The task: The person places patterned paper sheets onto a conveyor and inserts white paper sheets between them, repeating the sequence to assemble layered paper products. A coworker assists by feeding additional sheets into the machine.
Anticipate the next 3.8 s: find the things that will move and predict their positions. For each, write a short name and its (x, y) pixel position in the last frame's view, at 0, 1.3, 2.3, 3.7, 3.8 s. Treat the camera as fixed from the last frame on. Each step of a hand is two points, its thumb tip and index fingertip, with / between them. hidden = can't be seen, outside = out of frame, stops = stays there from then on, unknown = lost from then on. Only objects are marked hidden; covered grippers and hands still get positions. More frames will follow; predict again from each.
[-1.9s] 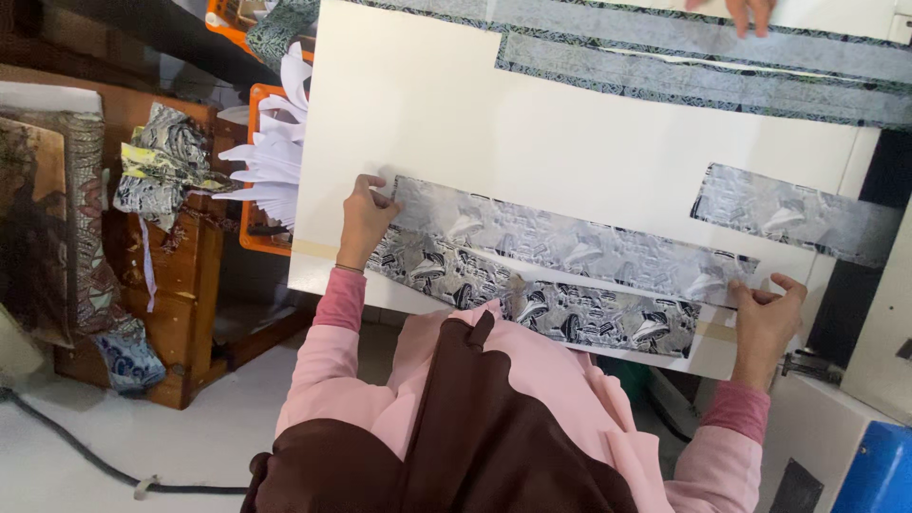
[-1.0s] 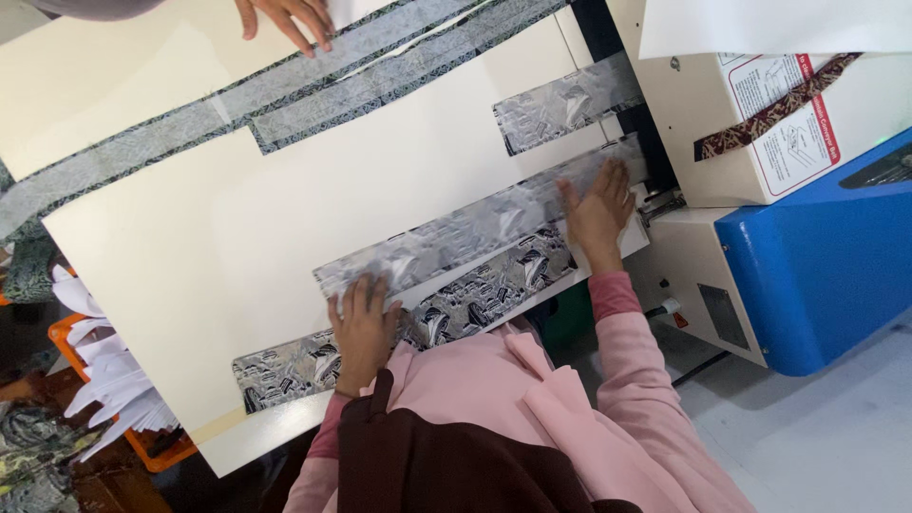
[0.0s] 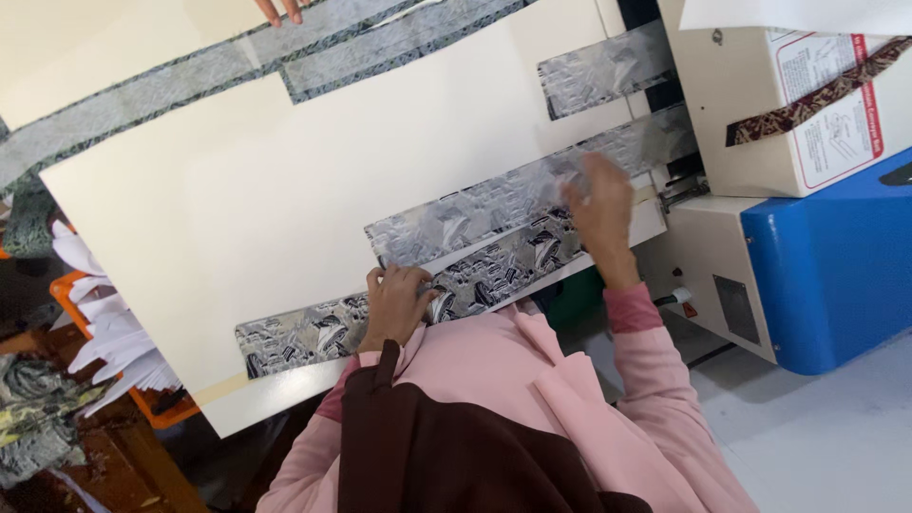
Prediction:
black-and-white patterned strip: (435, 295) (356, 201) (313, 211) stops
translucent white strip: hidden (837, 6) outside outside outside
left hand: (438, 292)/(427, 280) (215, 253)/(201, 246) (496, 106)/(507, 71) (413, 26)/(409, 13) (314, 66)/(307, 55)
right hand: (566, 186)/(582, 160) (506, 100)/(519, 83) (693, 14)/(708, 15) outside (909, 7)/outside

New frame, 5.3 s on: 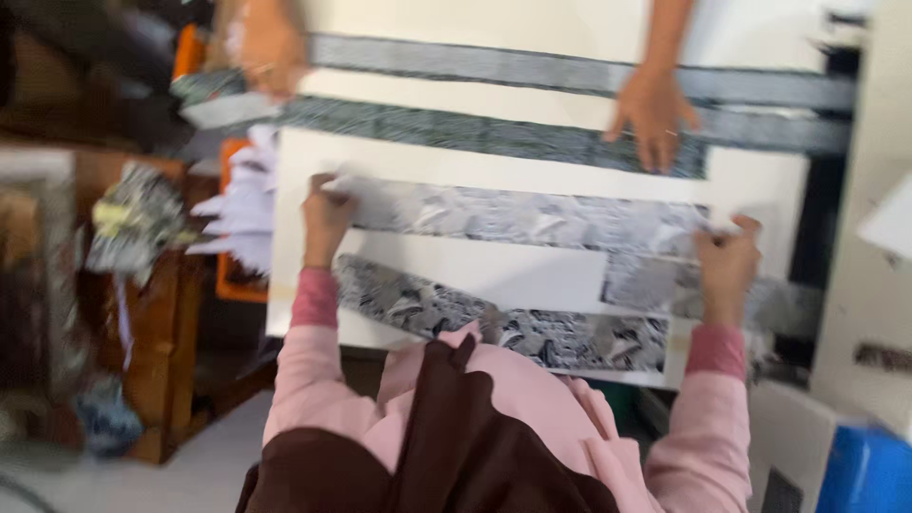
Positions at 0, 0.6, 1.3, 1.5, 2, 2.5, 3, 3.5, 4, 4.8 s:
black-and-white patterned strip: (527, 219) (527, 219) (645, 248) (665, 252) (668, 258) (692, 271) stops
translucent white strip: (527, 219) (522, 214) (622, 240) (643, 245) (657, 253) (692, 271) stops
black-and-white patterned strip: (502, 326) (502, 326) (502, 326) (502, 326) (502, 326) (517, 357) (517, 361) (480, 293) (490, 288) (490, 288)
left hand: (353, 198)/(334, 177) (349, 195)/(329, 174) (470, 255)/(475, 232) (496, 255)/(502, 231) (506, 257)/(513, 234) (507, 341)/(504, 333) (464, 359)/(472, 330) (326, 258)/(322, 255) (334, 238)/(318, 199) (652, 262)/(684, 238)
right hand: (697, 235)/(734, 221) (692, 232)/(729, 217) (690, 237)/(759, 240) (712, 238)/(781, 245) (705, 249)/(773, 256) (578, 338)/(582, 319) (590, 383)/(597, 367) (631, 303)/(648, 293) (865, 304)/(897, 294) outside

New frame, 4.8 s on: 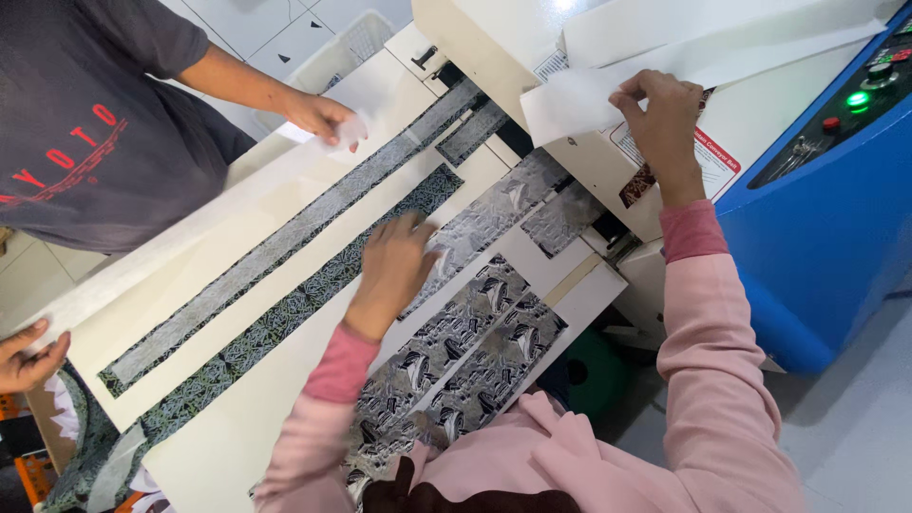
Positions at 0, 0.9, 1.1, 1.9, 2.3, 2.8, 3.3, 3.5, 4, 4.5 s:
translucent white strip: (705, 64) (732, 46) (744, 41) (438, 241) (393, 378) (383, 382) (385, 358) (376, 370) (381, 352) (371, 356)
left hand: (439, 256)/(434, 227) (621, 99)/(646, 72) (628, 94)/(657, 55) (264, 321)/(257, 313) (274, 486)/(274, 482) (280, 495)/(271, 503) (278, 450)/(266, 465) (270, 470)/(261, 483) (275, 465)/(270, 468) (267, 458)/(262, 472)
right hand: (615, 98)/(625, 99) (595, 120)/(614, 80) (609, 104)/(627, 72) (612, 182)/(597, 171) (508, 276)/(508, 263) (502, 278)/(513, 245) (510, 260)/(519, 228) (504, 264)/(513, 234) (502, 252)/(511, 219) (500, 254)/(509, 224)

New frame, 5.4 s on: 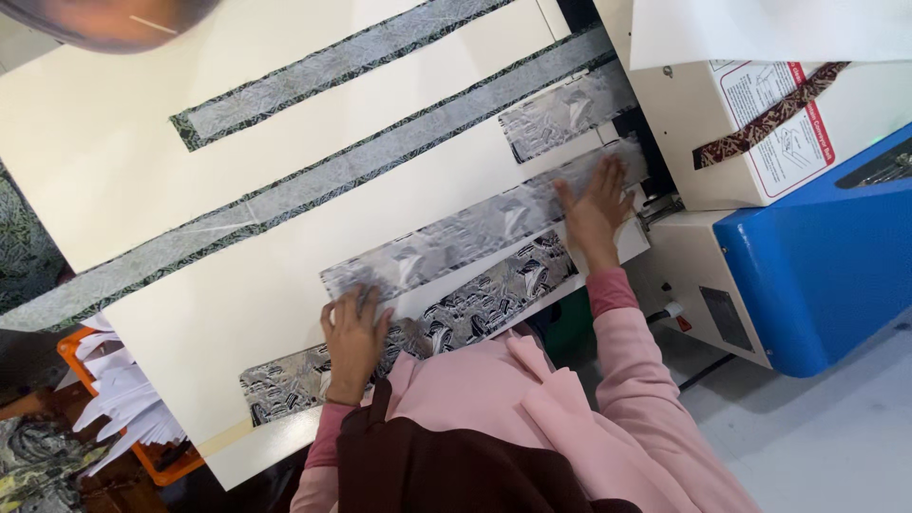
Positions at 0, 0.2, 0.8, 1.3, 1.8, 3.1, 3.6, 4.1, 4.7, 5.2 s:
black-and-white patterned strip: (482, 229) (495, 221) (519, 207) stops
translucent white strip: (482, 229) (495, 222) (519, 207) stops
black-and-white patterned strip: (416, 328) (416, 328) (427, 325) (427, 323) (408, 267) (311, 252) stops
translucent white strip: (770, 31) (770, 31) (770, 31) (770, 31) (770, 31) (901, 15) outside outside (771, 47) (375, 197)
left hand: (388, 312)/(375, 289) (410, 302)/(395, 276) (438, 322)/(420, 300) (434, 330)/(433, 320) (275, 350)/(279, 344) (266, 260)/(239, 235) (551, 122)/(579, 64) (786, 50)/(788, 51) (515, 88)/(534, 58) (168, 296)/(162, 294)
right hand: (556, 182)/(609, 156) (570, 168)/(624, 145) (569, 187)/(595, 157) (464, 317)/(452, 298) (539, 188)/(538, 180) (723, 41)/(728, 21) (796, 9)/outside (866, 52)/(864, 16) outside (593, 107)/(601, 108)

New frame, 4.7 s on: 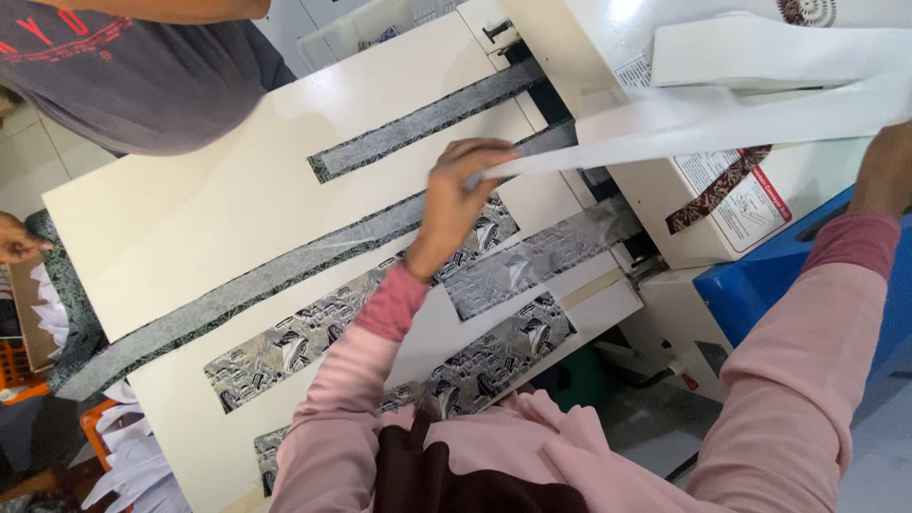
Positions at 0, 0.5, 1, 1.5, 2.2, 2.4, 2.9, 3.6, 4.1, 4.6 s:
black-and-white patterned strip: (335, 316) (335, 316) (335, 316) (335, 316) (344, 285) (386, 270) (455, 234) (464, 232) (455, 238) (455, 238)
translucent white strip: (691, 135) (385, 259) (357, 295) (343, 288) (348, 285) (387, 271) (455, 234) (464, 232) (455, 238) (455, 238)
left hand: (501, 172)/(513, 151) (213, 351)/(207, 350) (229, 385)/(210, 384) (239, 372)/(210, 368) (261, 377)/(251, 370) (307, 369)/(286, 352) (385, 323)/(370, 300) (435, 342)/(424, 323) (455, 382)/(452, 374) (451, 368)/(450, 359)
right hand: (887, 115)/(885, 81) (571, 183)/(579, 184) (501, 219)/(515, 197) (498, 206)/(512, 183) (472, 240)/(480, 216) (475, 231)/(505, 203) (533, 195)/(578, 171) (535, 217)/(567, 186) (489, 366)/(466, 343) (514, 342)/(514, 331)

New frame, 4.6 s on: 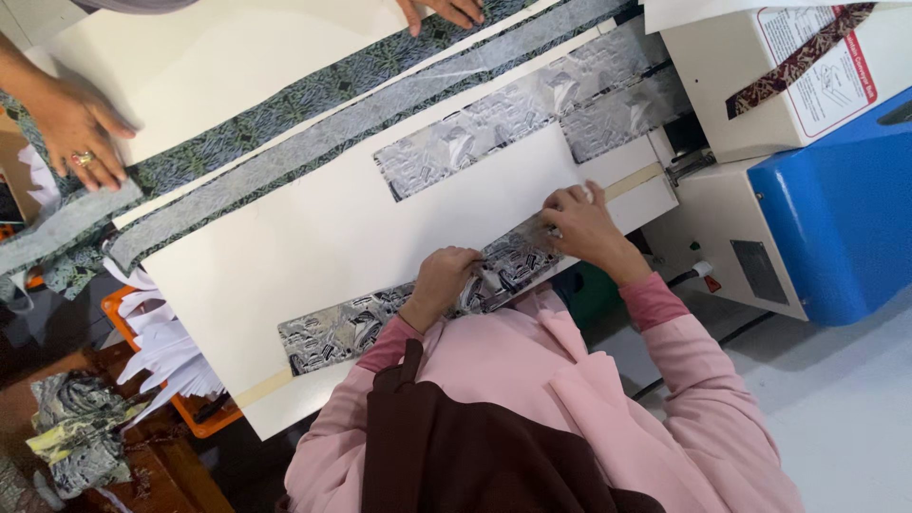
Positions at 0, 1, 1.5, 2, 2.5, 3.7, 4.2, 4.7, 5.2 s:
black-and-white patterned strip: (470, 285) (412, 250) (396, 264) (396, 264) (401, 268) (429, 310) (401, 302) (397, 334) (398, 278)
black-and-white patterned strip: hidden (442, 302) (411, 323) (454, 309) (438, 352) stops
left hand: (480, 265)/(480, 256) (380, 311)/(383, 297) (306, 391)/(319, 371) (359, 362)/(350, 355) (380, 360)/(369, 345) (302, 362)/(287, 350) (273, 353)/(263, 339) (255, 355)/(243, 348) (229, 319)/(227, 311)
right hand: (546, 241)/(547, 230) (469, 235)/(449, 202) (525, 267)/(533, 252) (530, 253)/(533, 231) (458, 211)/(451, 184) (542, 227)/(563, 223) unknown

